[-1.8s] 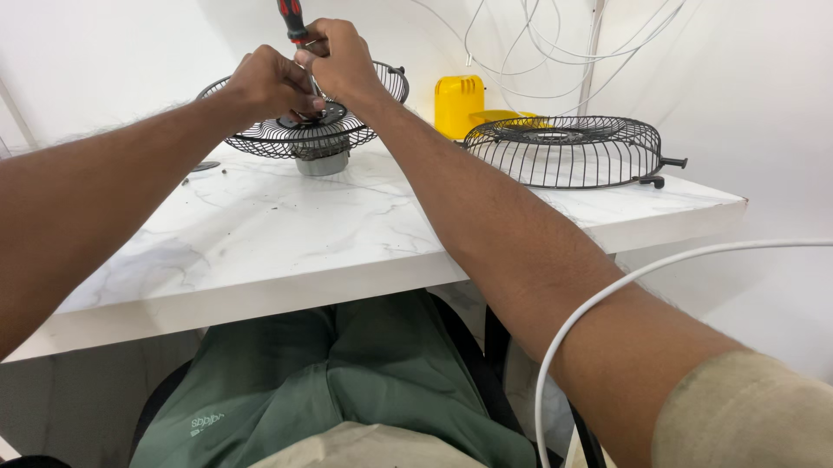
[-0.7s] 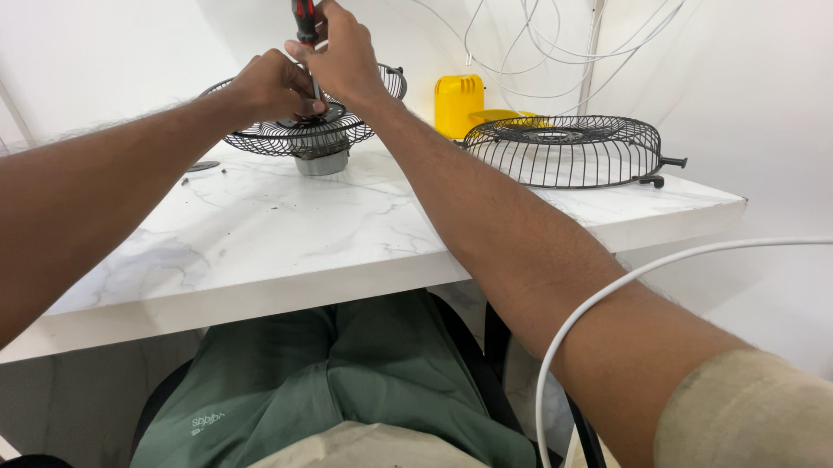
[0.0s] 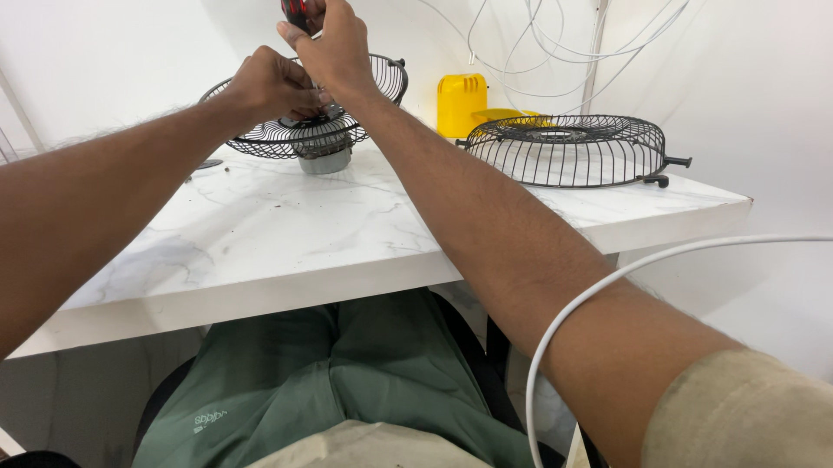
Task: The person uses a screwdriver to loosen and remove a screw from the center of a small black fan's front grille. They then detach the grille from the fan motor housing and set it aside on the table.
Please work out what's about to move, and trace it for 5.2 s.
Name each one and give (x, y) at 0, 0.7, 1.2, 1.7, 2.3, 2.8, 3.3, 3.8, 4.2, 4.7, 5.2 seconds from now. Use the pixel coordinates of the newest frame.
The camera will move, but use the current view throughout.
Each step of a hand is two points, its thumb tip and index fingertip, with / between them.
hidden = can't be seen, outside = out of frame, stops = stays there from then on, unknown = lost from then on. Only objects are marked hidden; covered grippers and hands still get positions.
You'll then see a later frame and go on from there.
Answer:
red and black screwdriver: (305, 34) (306, 34) (305, 32) (311, 35) (312, 38) (312, 36) (310, 32) (307, 33) (309, 32) (314, 35) (323, 37)
right hand: (283, 26)/(302, 12) (286, 34)/(305, 19) (298, 34)/(297, 4) (299, 35)/(308, 22) (294, 41)/(313, 32) (303, 26)/(302, 15) (294, 31)/(303, 20) (289, 38)/(308, 25) (304, 36)/(288, 10) (292, 48)/(316, 32) (318, 44)/(303, 21)

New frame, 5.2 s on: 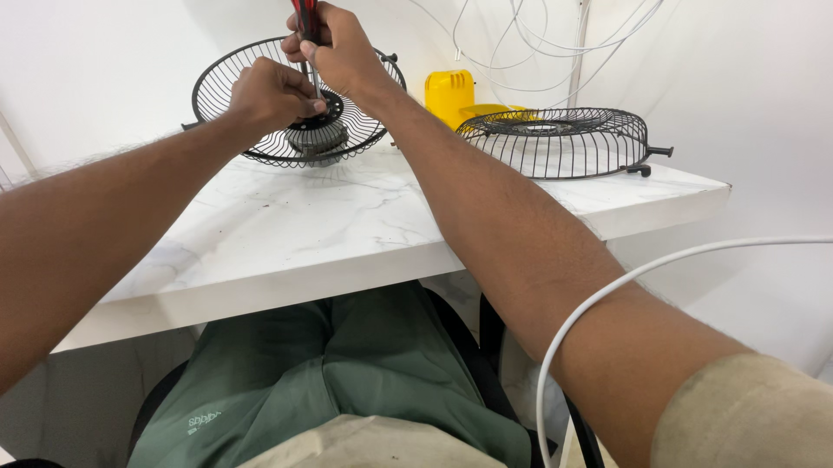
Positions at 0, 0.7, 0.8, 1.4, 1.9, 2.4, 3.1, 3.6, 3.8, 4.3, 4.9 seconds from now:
red and black screwdriver: (310, 36) (313, 41) (318, 40) (309, 44) (310, 36) (306, 50) (310, 50) (295, 47) (306, 50) stops
black fan grille with motor: (308, 109) (311, 109) (306, 108) (306, 111) (312, 111) (302, 112) (284, 114) (270, 109) stops
left hand: (321, 111)/(312, 103) (300, 117)/(309, 95) (297, 120)/(290, 85) (297, 130)/(311, 87) (333, 149)/(308, 88) (291, 95)/(293, 99) (280, 99)/(282, 98) (263, 96)/(262, 101) (269, 98)/(269, 102) stops
right hand: (305, 43)/(289, 20) (287, 48)/(311, 26) (292, 47)/(321, 35) (282, 48)/(309, 33) (288, 30)/(313, 41) (281, 60)/(311, 53) (278, 62)/(313, 59) (288, 62)/(307, 42) (290, 58)/(304, 33) (287, 64)/(316, 37) (288, 40)/(318, 11)

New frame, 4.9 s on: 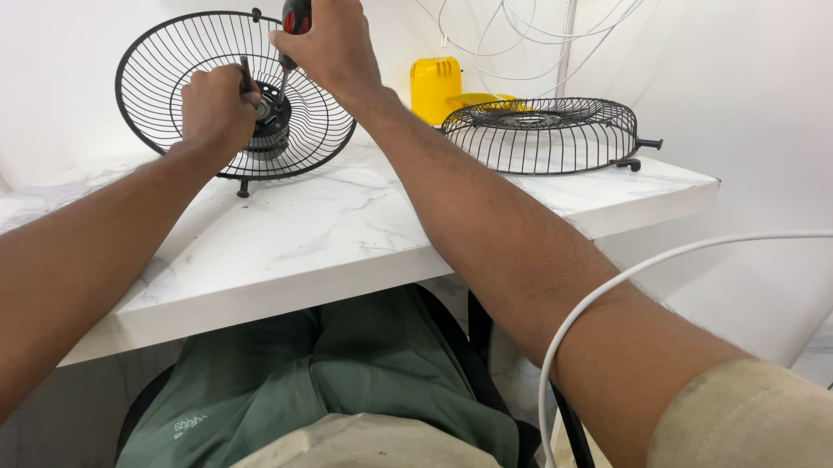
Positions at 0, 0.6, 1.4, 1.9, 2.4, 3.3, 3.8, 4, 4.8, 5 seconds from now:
red and black screwdriver: (292, 42) (280, 44) (271, 41) (285, 47) (298, 49) (287, 51) (295, 51) (293, 45) stops
right hand: (269, 33)/(300, 2) (261, 30)/(281, 31) (253, 30)/(271, 33) (293, 52)/(294, 44) (293, 36)/(302, 28) (292, 44)/(300, 41) (297, 42)/(306, 44) (297, 40)/(300, 21) (274, 31)/(298, 27) (283, 36)/(299, 15)

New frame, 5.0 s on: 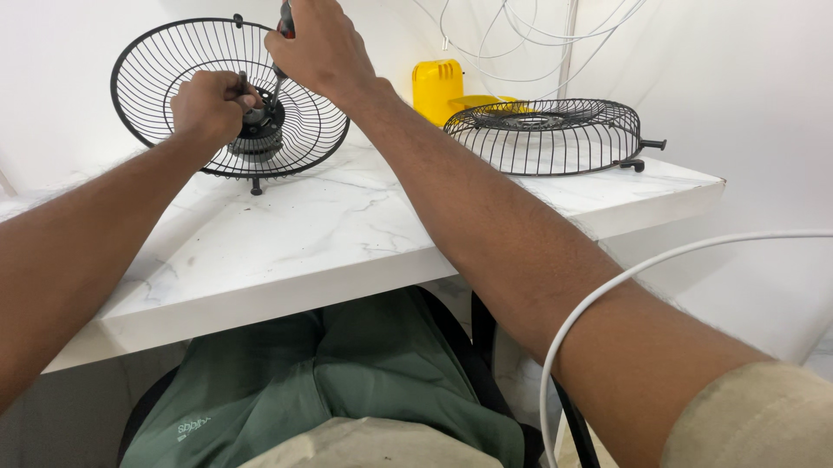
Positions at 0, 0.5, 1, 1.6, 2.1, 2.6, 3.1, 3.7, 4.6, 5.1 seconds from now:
right hand: (281, 38)/(296, 17) (273, 31)/(311, 30) (271, 37)/(290, 21) (268, 39)/(292, 35) (272, 36)/(291, 35) (279, 31)/(293, 36) (273, 32)/(299, 19) (269, 40)/(301, 26) (287, 37)/(297, 20) (270, 35)/(300, 28)

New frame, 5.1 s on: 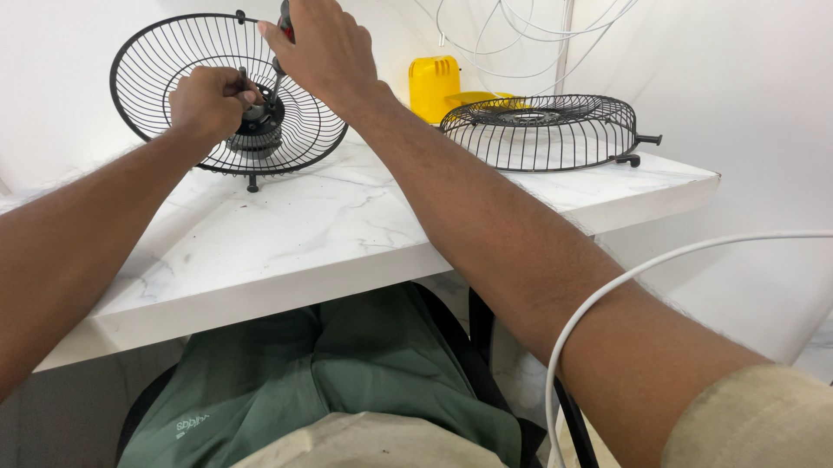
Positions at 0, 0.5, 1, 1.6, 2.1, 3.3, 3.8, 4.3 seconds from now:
right hand: (268, 31)/(298, 23) (263, 40)/(292, 34) (276, 42)/(290, 27) (287, 44)/(291, 18) (258, 37)/(300, 37) (278, 34)/(299, 26) (276, 43)/(290, 22) (273, 40)/(293, 21)

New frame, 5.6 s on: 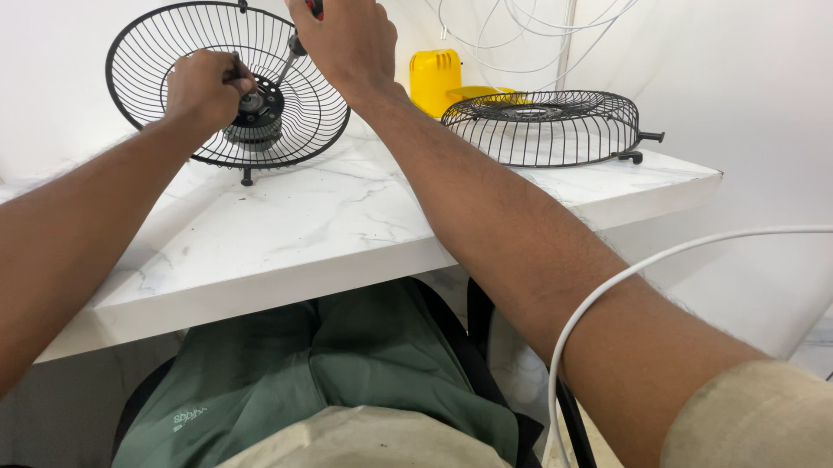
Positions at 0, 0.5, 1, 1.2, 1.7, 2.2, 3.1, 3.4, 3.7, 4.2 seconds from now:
red and black screwdriver: (303, 31) (304, 36) (301, 36) (301, 36) (299, 32) (296, 35) (287, 36) (282, 33) (281, 33) (282, 44)
left hand: (248, 82)/(247, 87) (246, 72)/(251, 79) (250, 75)/(240, 63) (246, 78)/(221, 54) (168, 10)/outside (182, 152)/(186, 140) (178, 154)/(180, 152) (180, 159)/(191, 162) (170, 153)/(180, 151) (61, 59)/(70, 63)
right hand: outside/(318, 14) (299, 5)/(321, 33) (296, 6)/(319, 34) (289, 3)/(316, 26) (280, 3)/(308, 17) (280, 5)/(307, 23) (271, 10)/(295, 17) (264, 6)/(290, 4) outside/(287, 23) outside/(289, 31)

